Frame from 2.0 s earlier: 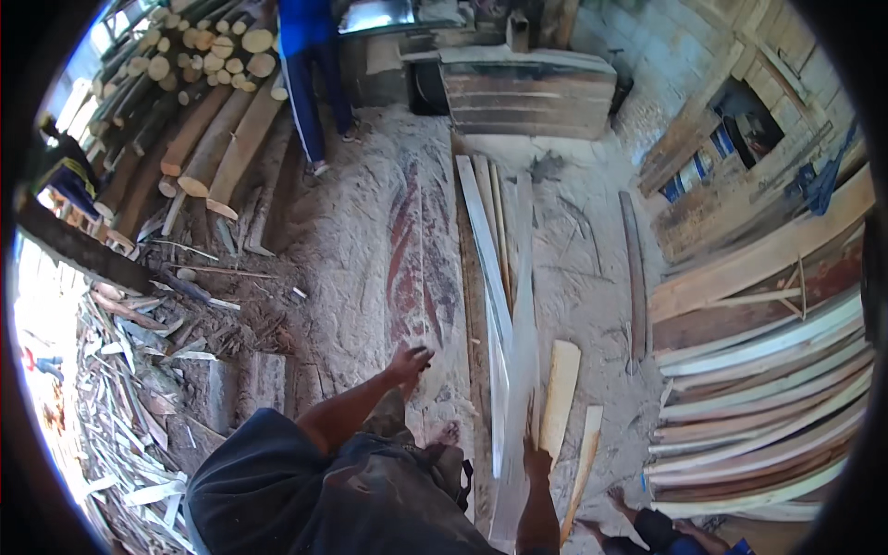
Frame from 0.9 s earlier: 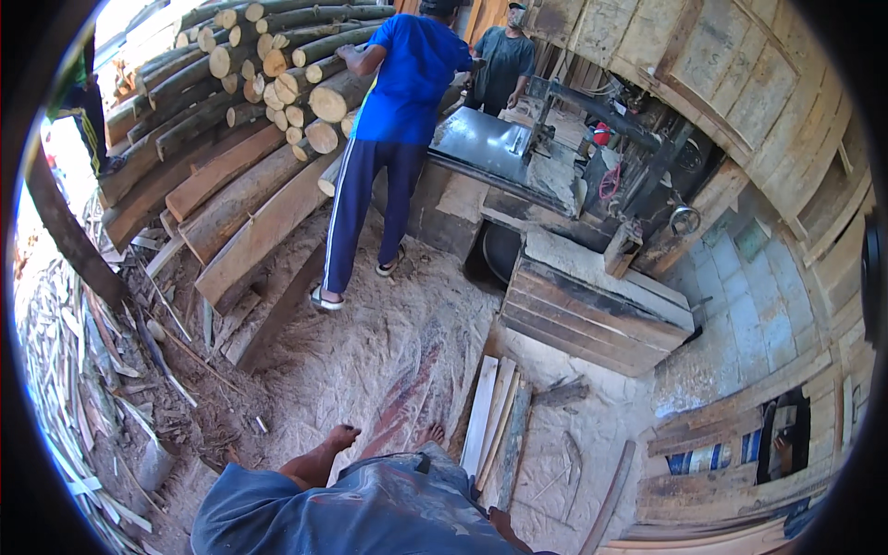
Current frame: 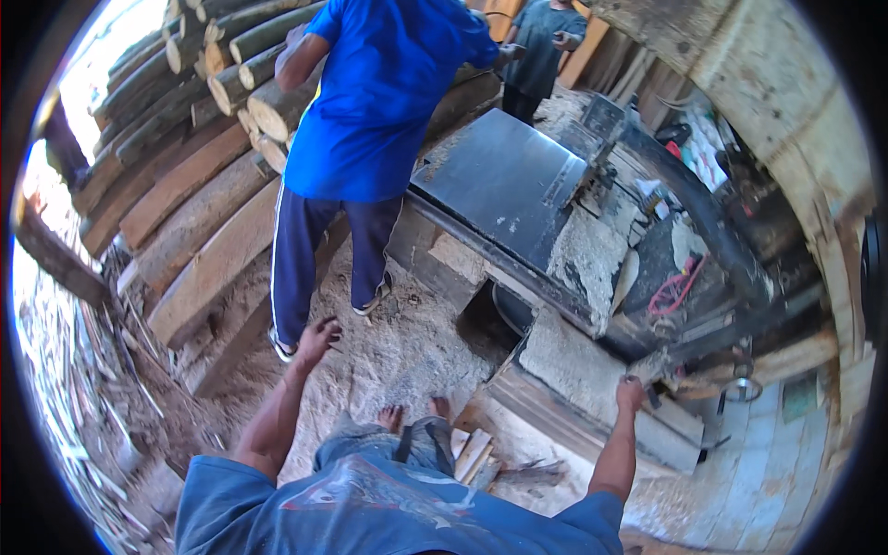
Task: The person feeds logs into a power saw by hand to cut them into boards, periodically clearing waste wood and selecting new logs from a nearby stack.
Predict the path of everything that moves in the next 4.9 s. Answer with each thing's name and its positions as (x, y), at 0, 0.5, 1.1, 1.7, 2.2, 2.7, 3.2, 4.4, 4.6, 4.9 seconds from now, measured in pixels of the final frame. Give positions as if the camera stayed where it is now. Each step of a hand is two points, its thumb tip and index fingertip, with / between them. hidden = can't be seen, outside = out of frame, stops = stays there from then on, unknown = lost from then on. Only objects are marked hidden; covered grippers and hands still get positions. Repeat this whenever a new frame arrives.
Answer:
metal rod with blue tip: (649, 394) (646, 404) (617, 424) (573, 194) (542, 180) (542, 357) (641, 413) (642, 397) stops
greenish knotted log: hidden hidden hidden hidden hidden hidden hidden (335, 25) (367, 47) (448, 164)
left hand: (333, 323)/(336, 317) (366, 411)/(359, 412) (370, 407)/(369, 406) (348, 385)/(348, 383) (343, 427)/(342, 429) (356, 422)/(355, 420) (358, 416)/(357, 415) (254, 62)/(230, 79) (285, 105)/(260, 105) (379, 264)/(359, 249)
right hand: (625, 377)/(630, 378) (641, 412)/(643, 415) (583, 451)/(603, 446) (560, 219)/(562, 220) (523, 222)/(540, 213) (514, 405)/(532, 398) (638, 437)/(644, 436) (420, 317)/(424, 323) (410, 291)/(415, 295) (452, 326)/(457, 325)

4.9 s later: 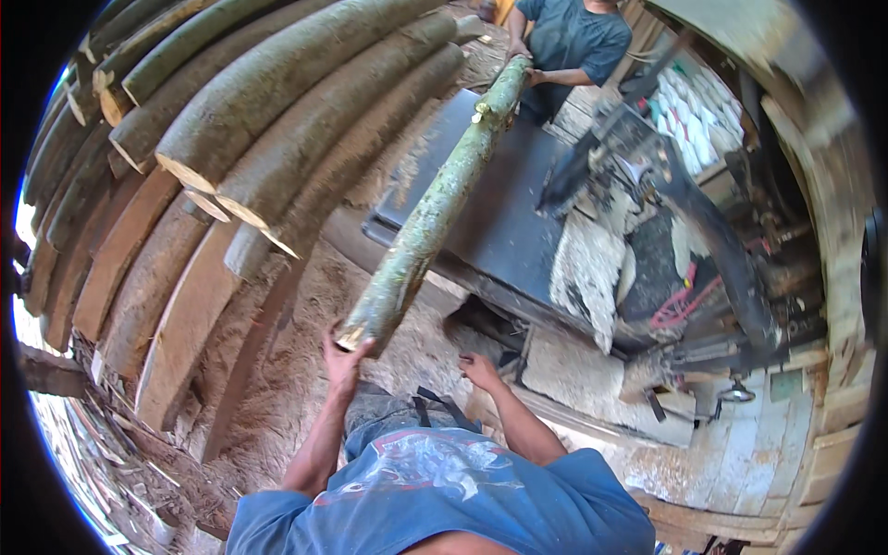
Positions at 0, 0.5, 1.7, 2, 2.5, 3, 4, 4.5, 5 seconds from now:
greenish knotted log: (437, 205) (519, 219) (573, 158) (573, 158) (573, 158) (573, 158) (550, 251) (517, 357) (446, 508)
left hand: (372, 341)/(341, 319) (461, 306)/(398, 292) (317, 515)/(315, 508) (336, 524)/(332, 517) (327, 406)/(328, 400) (380, 392)/(374, 394) (465, 359)/(453, 332) (423, 448)/(413, 414) (375, 532)/(372, 501)
right hand: (458, 362)/(462, 355) (522, 482)/(514, 483) outside outside (456, 461)/(455, 455) (481, 402)/(481, 405) (477, 328)/(503, 319) (436, 421)/(463, 400) (387, 516)/(415, 490)

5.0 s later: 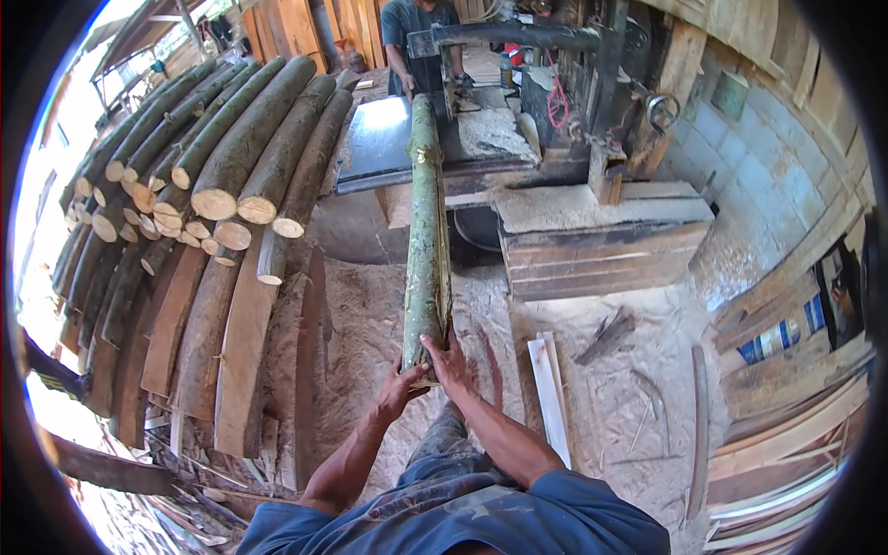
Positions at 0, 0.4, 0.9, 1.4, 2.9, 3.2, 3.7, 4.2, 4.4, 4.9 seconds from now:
greenish knotted log: (425, 233) (429, 262) (393, 134) (393, 134) (393, 134) (393, 134) (439, 99) (440, 125) (444, 141) (458, 230)
long pale slab with knot: hidden (471, 269) (497, 276) (457, 425) hidden hidden hidden hidden hidden hidden
left hand: (425, 368)/(418, 354) (436, 399)/(429, 384) (399, 224)/(407, 231) (505, 405)/(519, 399) (408, 175)/(410, 185) (425, 130)/(426, 143) (448, 159)/(441, 170) (455, 213)/(444, 218) (459, 241)/(445, 242) (463, 333)/(451, 323)
right hand: (425, 339)/(450, 322) (499, 362)/(502, 357) (555, 450)/(551, 450) (561, 366)/(569, 361) (484, 41)/(483, 37) (471, 26)/(472, 23) (465, 59)/(473, 45) (462, 207)/(473, 215) (464, 232)/(475, 235) (472, 324)/(482, 319)

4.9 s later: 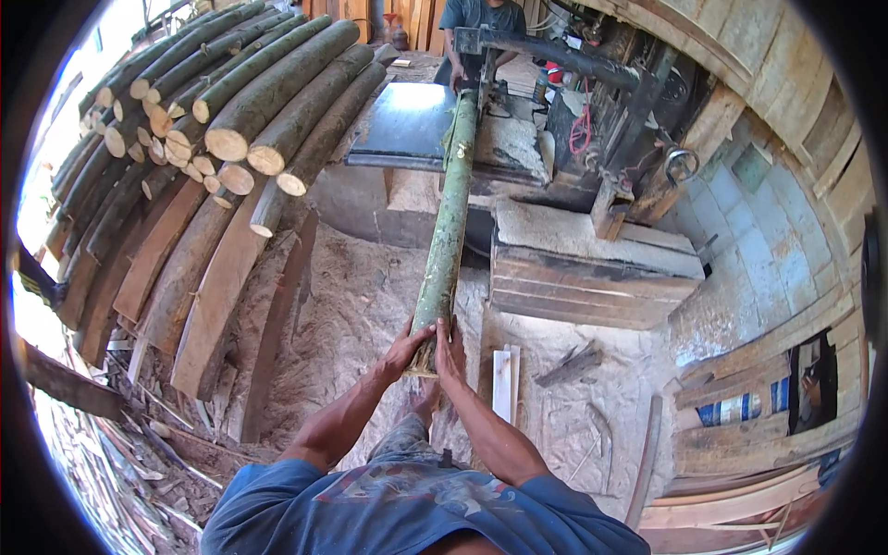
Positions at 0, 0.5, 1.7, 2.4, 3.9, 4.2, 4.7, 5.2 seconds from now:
greenish knotted log: (450, 229) (409, 261) hidden (455, 74) (440, 123) (432, 158) (414, 237) (426, 206)
thin green bark slab: hidden (395, 305) (441, 499) hidden hidden hidden hidden hidden
left hand: (429, 329)/(421, 316) (424, 414)/(381, 375) (450, 491)/(461, 491) (255, 299)/(262, 299) (422, 214)/(413, 223) (411, 267)/(401, 271) (383, 359)/(379, 351) (402, 309)/(393, 309)
right hand: (440, 322)/(451, 319) (436, 387)/(411, 379) (398, 321)/(394, 317) (436, 339)/(440, 338) (432, 218)/(446, 220) unknown

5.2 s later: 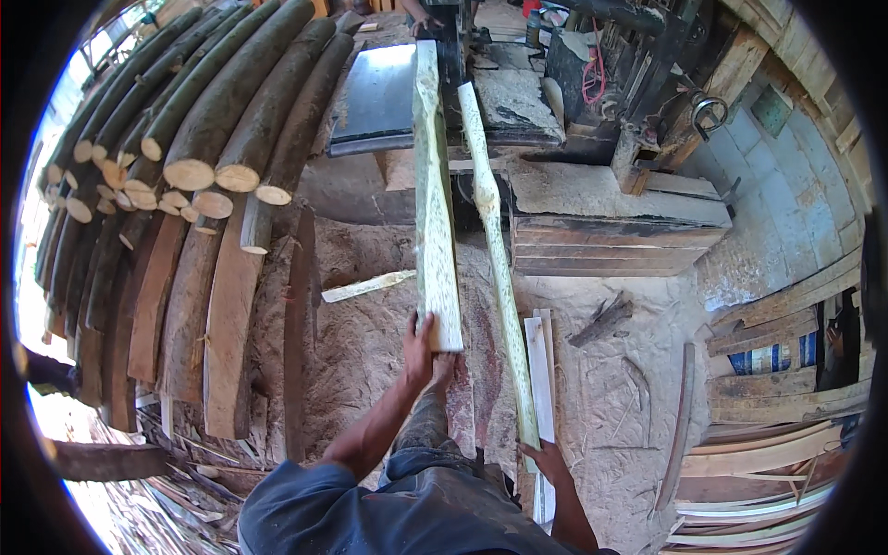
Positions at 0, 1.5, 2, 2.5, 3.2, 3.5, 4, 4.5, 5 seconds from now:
greenish knotted log: (436, 201) (435, 26) (435, 26) (435, 26) (442, 55) (440, 62) (437, 111) (433, 233) (440, 232)
narrow bark-edged strip: (501, 271) (663, 386) stops
pale sawn board: hidden hidden hidden hidden (455, 91) (457, 103) (458, 146) (463, 231) (493, 284)
left hand: (427, 317)/(417, 313) (352, 400)/(350, 399) (386, 417)/(386, 417) (396, 304)/(394, 308) (435, 114)/(429, 128) (440, 148)/(438, 162) (430, 230)/(429, 239) (424, 355)/(427, 349) (438, 351)/(438, 347)
right hand: (521, 449)/(524, 443) (525, 339)/(529, 337) (526, 386)/(534, 385) (491, 270)/(492, 275) (462, 107)/(469, 116) (458, 142)/(472, 152) (464, 224)/(470, 223) (469, 346)/(480, 330) (529, 423)/(510, 422)

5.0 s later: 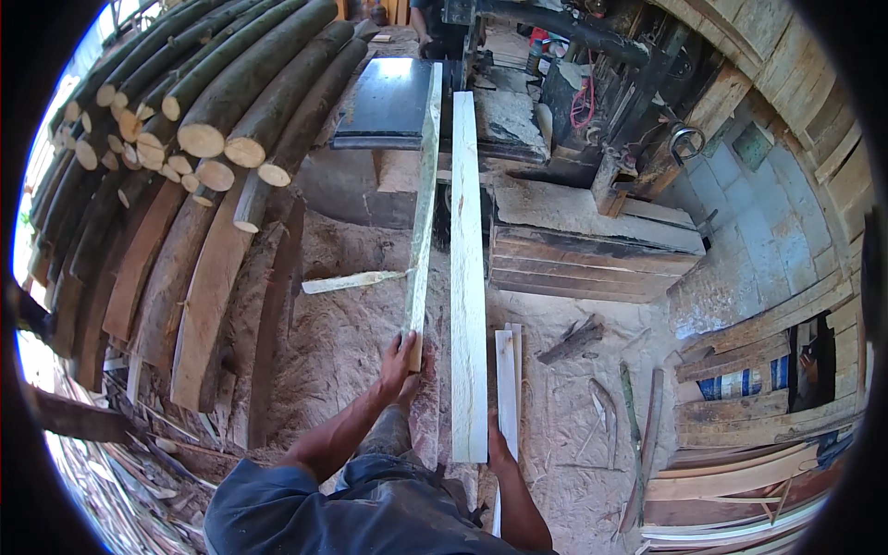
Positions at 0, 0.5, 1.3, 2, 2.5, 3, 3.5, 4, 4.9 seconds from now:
greenish knotted log: (425, 215) (465, 78) (465, 78) (447, 87) (446, 114) (443, 184) (529, 347) (594, 491) (594, 491)
pale sawn board: (468, 277) (496, 368) (551, 386) stops
thin ragged bark strip: hidden hidden hidden hidden hidden (424, 339) (467, 319) outside hidden
left hand: (411, 332)/(410, 333) (508, 305)/(493, 287) (346, 317)/(342, 322) (436, 134)/(428, 143) (449, 166)/(434, 170) (445, 257)/(425, 249) (491, 397)/(482, 389) outside/(524, 550) (319, 311)/(316, 314)
right hand: (494, 412)/(475, 415) (506, 537)/(510, 543) (484, 357)/(484, 365) (446, 142)/(461, 148) (435, 197)/(449, 196) (425, 306)/(443, 293) (504, 528)/(538, 511) outside (452, 321)/(456, 320)

